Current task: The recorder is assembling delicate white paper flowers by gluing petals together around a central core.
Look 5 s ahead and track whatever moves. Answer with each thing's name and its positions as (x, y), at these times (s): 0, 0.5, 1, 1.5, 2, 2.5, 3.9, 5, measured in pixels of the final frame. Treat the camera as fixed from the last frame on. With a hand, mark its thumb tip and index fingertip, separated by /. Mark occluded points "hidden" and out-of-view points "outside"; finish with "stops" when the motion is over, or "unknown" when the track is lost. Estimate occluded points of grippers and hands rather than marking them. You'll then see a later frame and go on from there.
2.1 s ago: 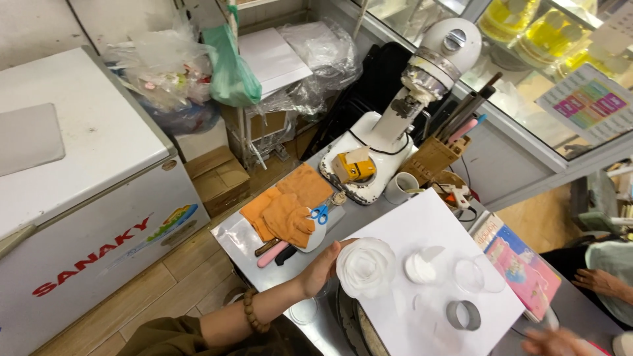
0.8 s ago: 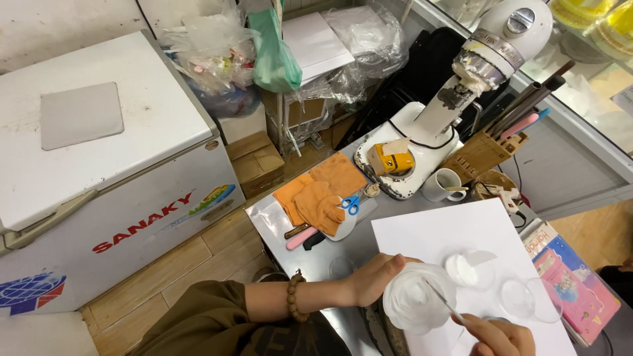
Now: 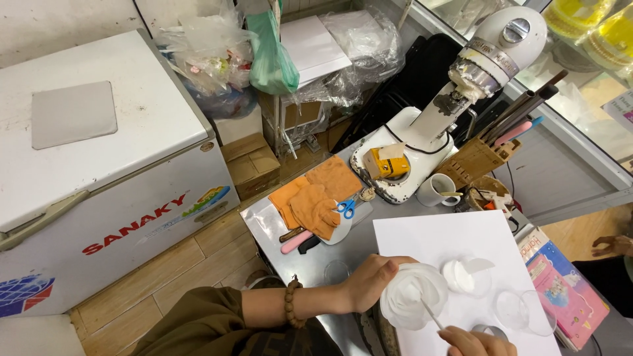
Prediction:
white paper flower: (413, 296) (405, 281) (400, 270) (401, 279) (392, 284) (384, 288) (192, 89) (353, 247)
thin glue brush: (432, 315) (453, 317) (464, 319) (472, 319) stops
left hand: (393, 260)/(420, 270) (381, 252)/(415, 261) (381, 238)/(405, 248) (384, 244)/(408, 260) (372, 247)/(396, 259) (363, 249)/(386, 259) (133, 71)/(206, 70) (336, 220)/(361, 234)

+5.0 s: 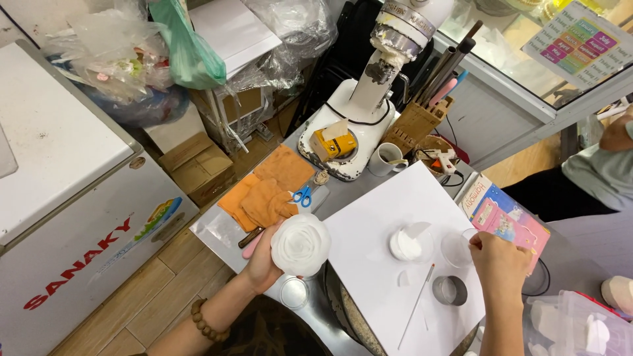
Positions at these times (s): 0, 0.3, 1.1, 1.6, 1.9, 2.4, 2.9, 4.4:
white paper flower: (300, 245) (299, 245) (355, 256) (377, 266) (378, 269) (376, 271) (380, 266) (372, 268)
white paper petal: (469, 235) (469, 235) (456, 253) (413, 265) (393, 260) (391, 258) (387, 255) (385, 257)
left hand: (277, 221)/(306, 230) (276, 221)/(307, 231) (324, 221)/(364, 229) (342, 234)/(382, 235) (344, 245)/(384, 237) (347, 257)/(381, 237) (351, 262)/(380, 240) (330, 274)/(372, 237)
right hand: (475, 244)/(475, 246) (476, 243)/(476, 245) (469, 265)/(474, 251) (428, 276)/(429, 271) (404, 278)/(405, 270) (401, 277)/(403, 270) (390, 269)/(391, 264) (396, 277)/(397, 270)

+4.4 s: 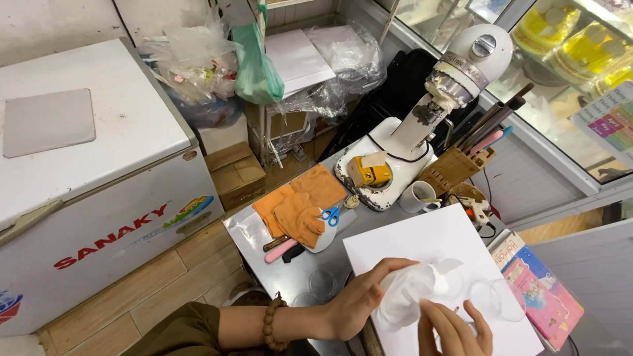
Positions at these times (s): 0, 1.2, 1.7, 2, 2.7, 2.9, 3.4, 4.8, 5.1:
white paper flower: (405, 295) (403, 299) (400, 301) (401, 301) (390, 278) (367, 267) (363, 282) (407, 296) (403, 300)
small white paper petal: (428, 312) (428, 312) (428, 312) (428, 312) (428, 312) (428, 312) (428, 318) (430, 302) (412, 295)
left hand: (376, 285)/(412, 263) (385, 281)/(418, 272) (375, 266)/(415, 276) (372, 256)/(415, 278) (366, 247)/(396, 260) (348, 235)/(379, 245) (332, 231)/(363, 247) (387, 288)/(419, 267) (385, 298)/(417, 269)
right hand: (424, 313)/(427, 305) (415, 301)/(417, 291) (425, 309)/(429, 299) (430, 318)/(437, 307) (462, 334)/(471, 324) (444, 329)/(448, 318) (442, 328)/(445, 317) (436, 315)/(445, 309) (420, 307)/(426, 300)

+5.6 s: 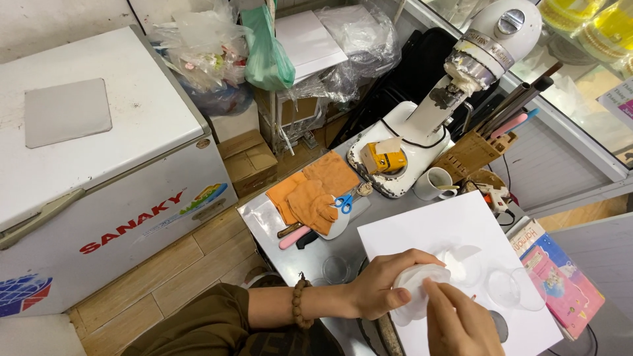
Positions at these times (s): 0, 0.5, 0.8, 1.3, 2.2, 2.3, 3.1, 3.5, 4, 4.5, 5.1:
white paper flower: (415, 293) (411, 298) (415, 295) (415, 296) (416, 298) (415, 299) (416, 300) (408, 293) (402, 286) (412, 279) (429, 281)
left hand: (406, 293)/(436, 265) (410, 306)/(438, 277) (398, 280)/(435, 271) (398, 281)/(435, 272) (404, 297)/(433, 274) (405, 297)/(433, 274) (399, 287)/(433, 275) (391, 251)/(427, 268) (409, 243)/(418, 267) (402, 264)/(414, 257) (406, 279)/(417, 262)
right hand: (432, 299)/(429, 283) (430, 304)/(429, 286) (438, 310)/(450, 300) (432, 298)/(439, 289) (424, 302)/(430, 288) (422, 302)/(429, 289) (431, 309)/(440, 300) (449, 312)/(462, 304) (426, 302)/(440, 290) (429, 300)/(451, 288) (426, 296)/(447, 284)

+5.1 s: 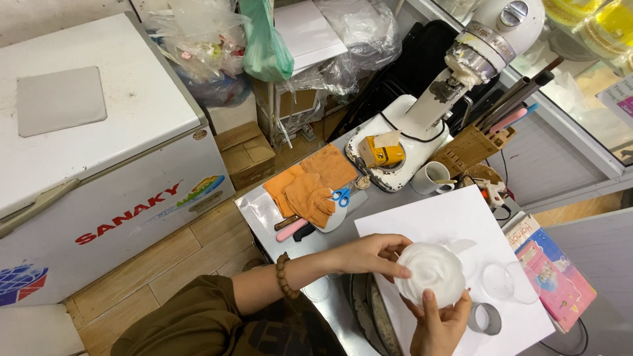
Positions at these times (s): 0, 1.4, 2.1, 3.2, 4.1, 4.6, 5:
white paper flower: (429, 275) (428, 272) (429, 275) (408, 268) (449, 299) (460, 305) (452, 297)
left hand: (407, 272)/(418, 256) (412, 264)/(398, 260) (415, 268)/(401, 266) (392, 238)/(429, 250) (435, 263)/(474, 282) (460, 281)/(494, 298) (446, 278)/(482, 288)
right hand: (426, 290)/(447, 278) (407, 295)/(439, 288) (405, 292)/(432, 285) (453, 304)/(465, 302) (472, 306)/(485, 304) (477, 311)/(483, 301) (465, 305)/(470, 294)

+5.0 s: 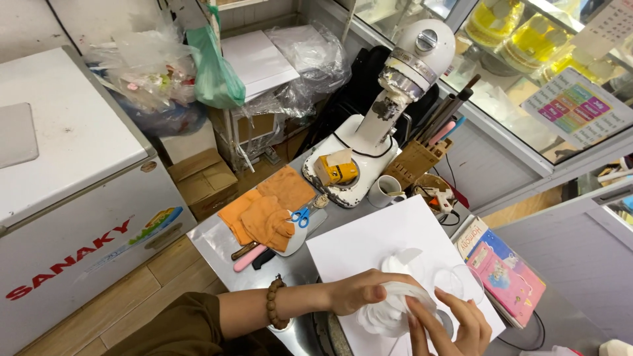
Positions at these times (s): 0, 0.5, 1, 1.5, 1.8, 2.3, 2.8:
white paper flower: (396, 308) (385, 317) (383, 315) (380, 311) (377, 309) (376, 314) (370, 304)
left hand: (380, 289)/(422, 295) (370, 294)/(413, 298) (370, 293)/(409, 295) (366, 285)/(405, 294) (360, 274)/(402, 290) (359, 286)/(400, 294) (347, 256)/(384, 283)
right hand: (411, 314)/(413, 302) (404, 319)/(411, 311) (401, 314)/(404, 305) (391, 316)/(393, 300) (426, 326)/(431, 321) (399, 314)/(406, 310) (378, 308)/(384, 300)

